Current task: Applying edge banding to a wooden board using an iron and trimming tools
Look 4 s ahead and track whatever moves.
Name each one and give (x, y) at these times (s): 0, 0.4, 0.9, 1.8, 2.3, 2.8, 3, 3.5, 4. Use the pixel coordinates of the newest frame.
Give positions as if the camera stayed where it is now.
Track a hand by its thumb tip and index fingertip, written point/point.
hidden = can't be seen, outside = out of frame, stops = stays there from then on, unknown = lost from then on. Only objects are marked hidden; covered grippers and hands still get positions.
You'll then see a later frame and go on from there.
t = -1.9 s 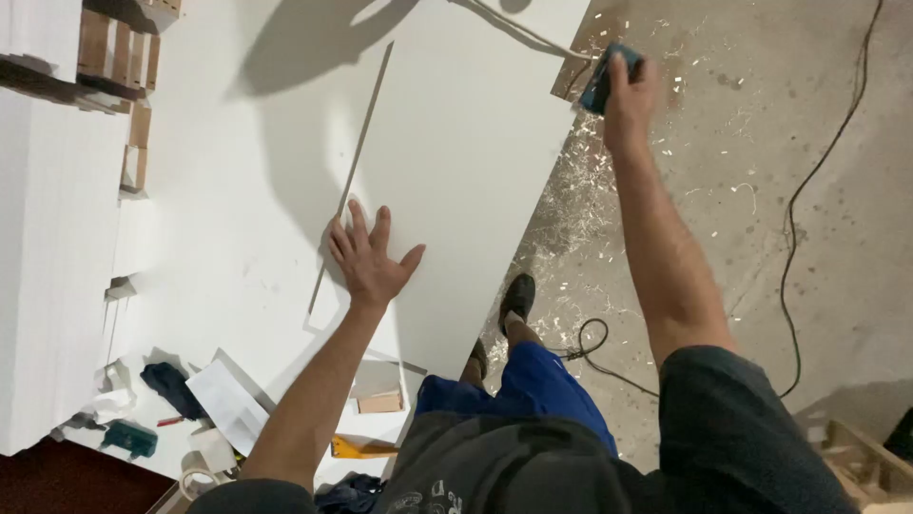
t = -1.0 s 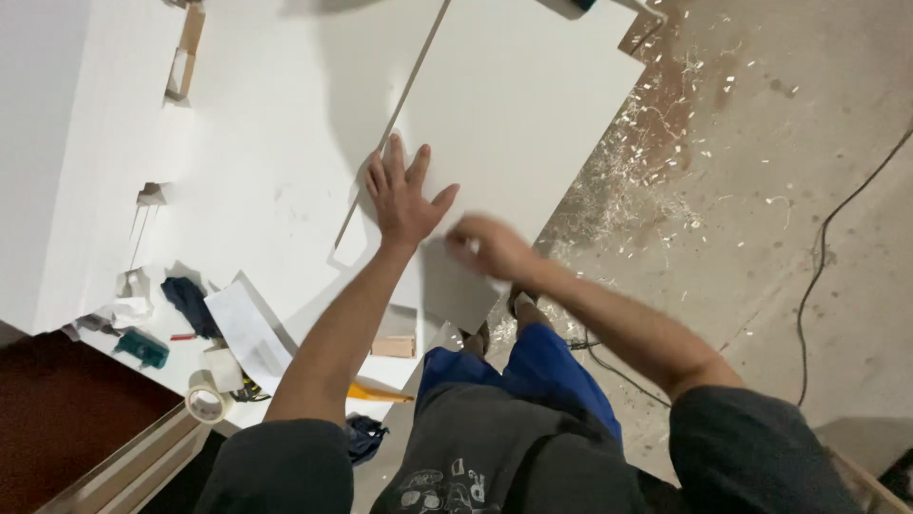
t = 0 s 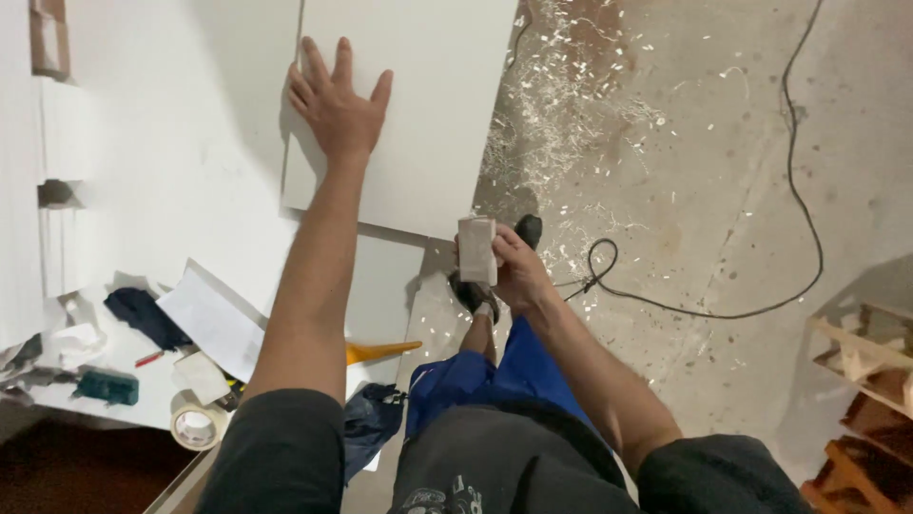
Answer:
sanding block: (476, 250) (486, 228) (499, 127) (488, 171) (498, 139) (516, 35) outside outside outside
white edge-banded board: (399, 79) (402, 80) (404, 87) (407, 67) (410, 48) (409, 34) (413, 38) (413, 30) (411, 22)
left hand: (386, 73)/(343, 41) (386, 72)/(341, 39) (389, 76)/(343, 40) (390, 75)/(343, 40) (401, 85)/(347, 40) (398, 85)/(348, 36) (398, 84)/(353, 42) (398, 76)/(352, 37) (399, 75)/(352, 37)
right hand: (491, 239)/(479, 224) (477, 246)/(486, 221) (488, 151)/(492, 129) (474, 190)/(478, 172) (484, 157)/(490, 140) (501, 55)/(501, 37) outside outside outside

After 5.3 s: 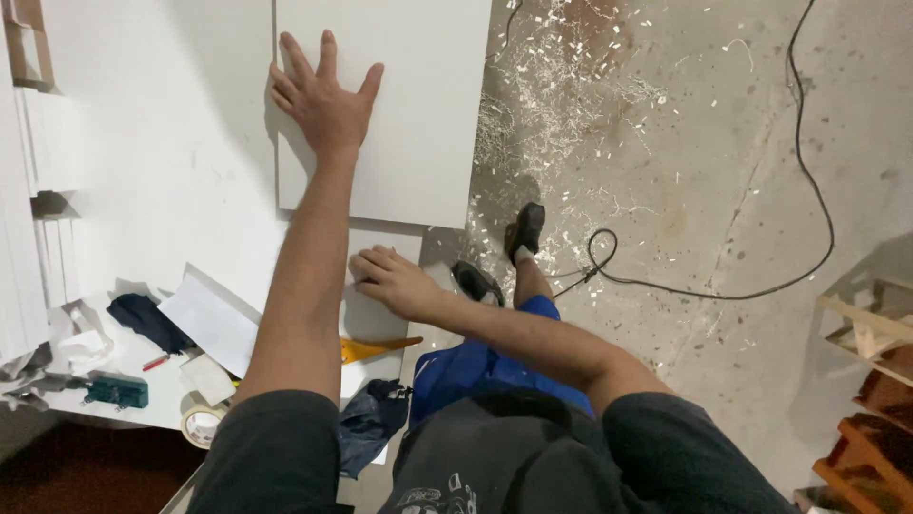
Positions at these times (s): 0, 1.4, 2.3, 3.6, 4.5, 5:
yellow scraper: (371, 347) (457, 239) (491, 22) (565, 37) (367, 323) (366, 329)
white edge-banded board: (382, 71) (383, 60) (390, 11) (394, 15) (380, 31) (380, 31)
left hand: (378, 66)/(326, 32) (380, 64)/(329, 32) (382, 65)/(331, 28) (380, 60)/(334, 27) (398, 396)/(400, 402) (399, 382)/(391, 390)
right hand: (369, 287)/(356, 285) (458, 238)/(449, 240) (493, 15)/(483, 25) (568, 45)/(559, 44) (373, 333)/(368, 321) (373, 273)/(347, 255)

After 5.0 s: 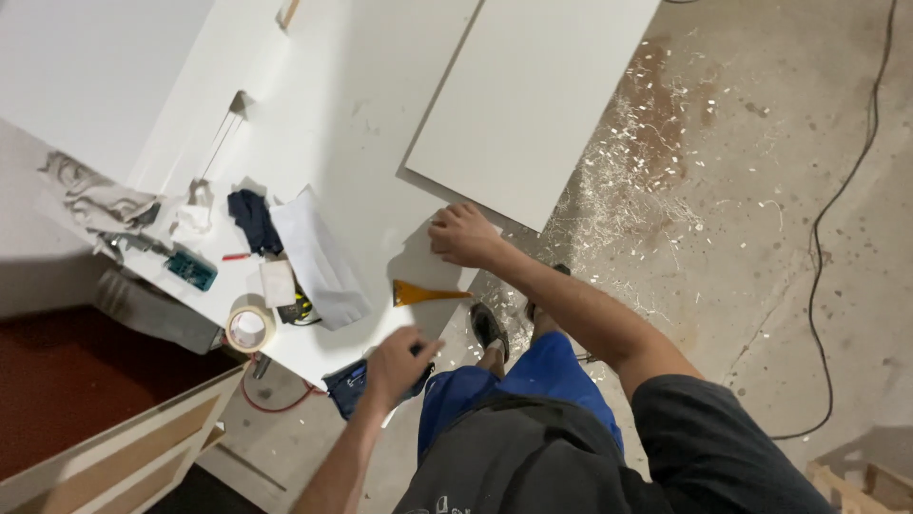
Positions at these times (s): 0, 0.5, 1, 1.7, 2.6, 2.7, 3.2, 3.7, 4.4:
sanding block: (445, 236) (563, 242) (553, 227) (582, 168) (602, 106) (573, 171) (590, 153) (568, 171) (660, 7)
white edge-banded board: (532, 83) (532, 83) (531, 92) (532, 92) (527, 94) (530, 90) (535, 78) (534, 75) (544, 61)
left hand: (442, 342)/(428, 353) (477, 165)/(472, 156) (555, 121)/(547, 80) (556, 128)/(549, 84) (552, 128)/(547, 84) (553, 129)/(548, 84) (552, 134)/(547, 88) (552, 135)/(547, 88) (555, 139)/(558, 94)
right hand: (442, 257)/(430, 232) (574, 229)/(567, 216) (538, 242)/(547, 227) (566, 178)/(582, 162) (590, 125)/(594, 111) (569, 168)/(575, 164) (573, 164)/(581, 146) (561, 187)/(556, 178) (649, 18)/(648, 6)

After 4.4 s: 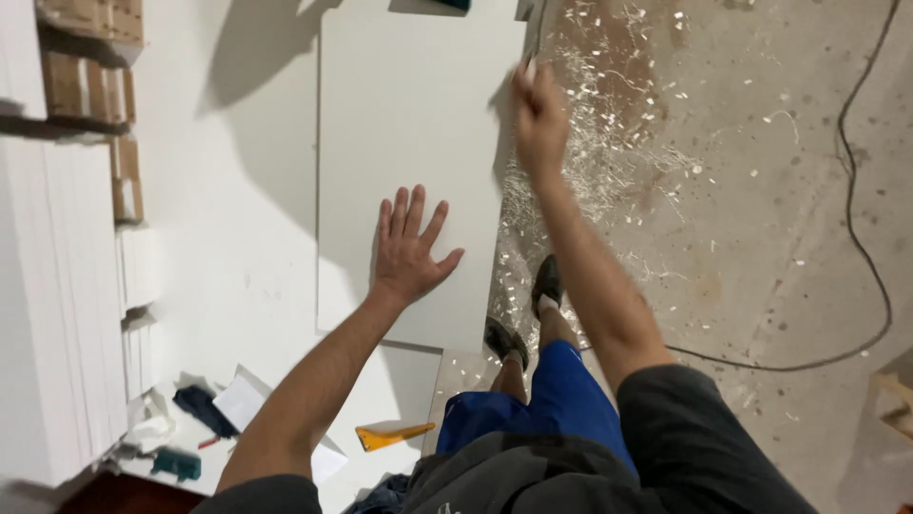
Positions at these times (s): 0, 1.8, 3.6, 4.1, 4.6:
sanding block: (526, 71) (492, 258) (517, 23) (501, 218) (491, 321)
white edge-banded board: (415, 174) (417, 195) (415, 181) (416, 182) (413, 197)
left hand: (462, 249)/(446, 203) (450, 235)/(450, 203) (446, 238)/(441, 204) stops
right hand: (519, 85)/(514, 70) (504, 264)/(501, 254) (518, 40)/(513, 36) (485, 224)/(482, 219) (491, 324)/(482, 309)

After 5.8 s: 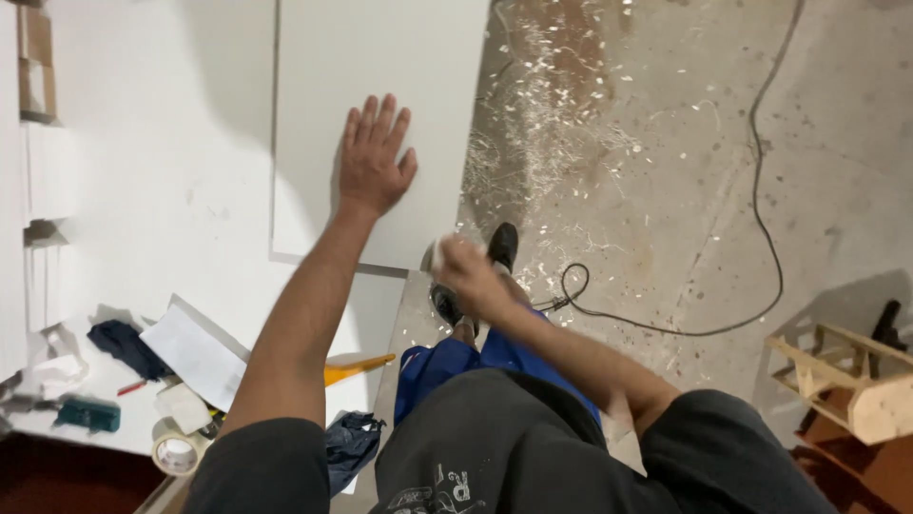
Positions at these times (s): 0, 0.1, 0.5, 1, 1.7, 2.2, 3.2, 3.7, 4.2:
sanding block: (437, 257) (428, 305) (365, 323) (374, 312) stops
white edge-banded board: (374, 111) (372, 107) (374, 100) (379, 92) (377, 80) (380, 79) (378, 81) (371, 83) (376, 76)
left hand: (412, 150)/(408, 110) (410, 148)/(406, 109) (398, 203)/(397, 189) (394, 232)/(374, 213) (469, 212)/(444, 185) (498, 184)/(467, 148) (487, 190)/(459, 151) (462, 255)/(471, 261) (426, 245)/(418, 239)
right hand: (437, 271)/(430, 250) (432, 322)/(418, 317) (363, 341)/(354, 334) (418, 188)/(411, 132) outside (500, 128)/(469, 113) (509, 66)/(473, 58) outside outside

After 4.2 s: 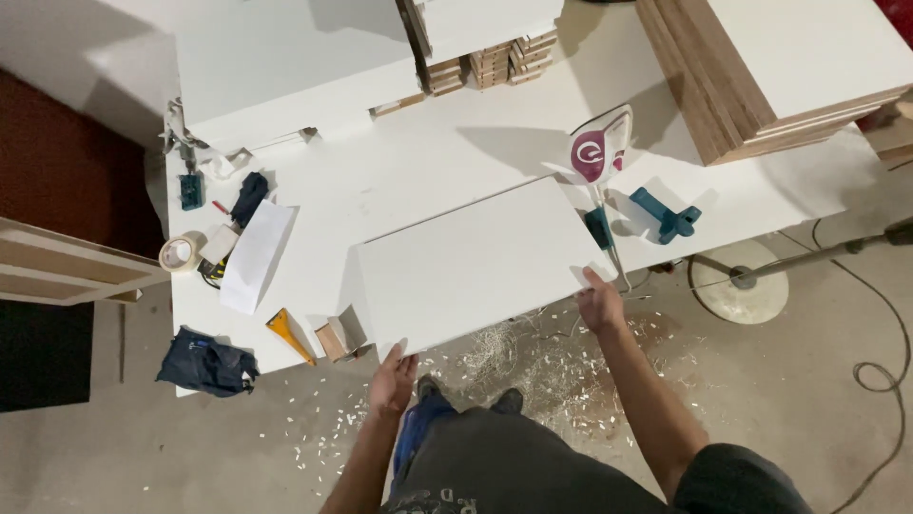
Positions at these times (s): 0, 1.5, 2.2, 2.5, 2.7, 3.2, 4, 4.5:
white edge-banded board: (482, 264) (298, 58) (296, 40) (297, 51) stops
white board with raw edges: (806, 50) (806, 50) (806, 50) (806, 50) (806, 50) (806, 50) outside outside
left hand: (399, 347)/(401, 341) (194, 126)/(208, 139) (206, 117)/(216, 130) (242, 127)/(250, 140) (326, 183)/(329, 192) (465, 270)/(462, 276) (646, 249)/(638, 253) (737, 126)/(704, 137)
right hand: (585, 272)/(578, 272) (407, 57)/(410, 69) (399, 50)/(407, 69) (391, 73)/(400, 96) (393, 184)/(402, 194) (574, 194)/(575, 202) (783, 121)/(780, 140) (838, 188)/(819, 198)

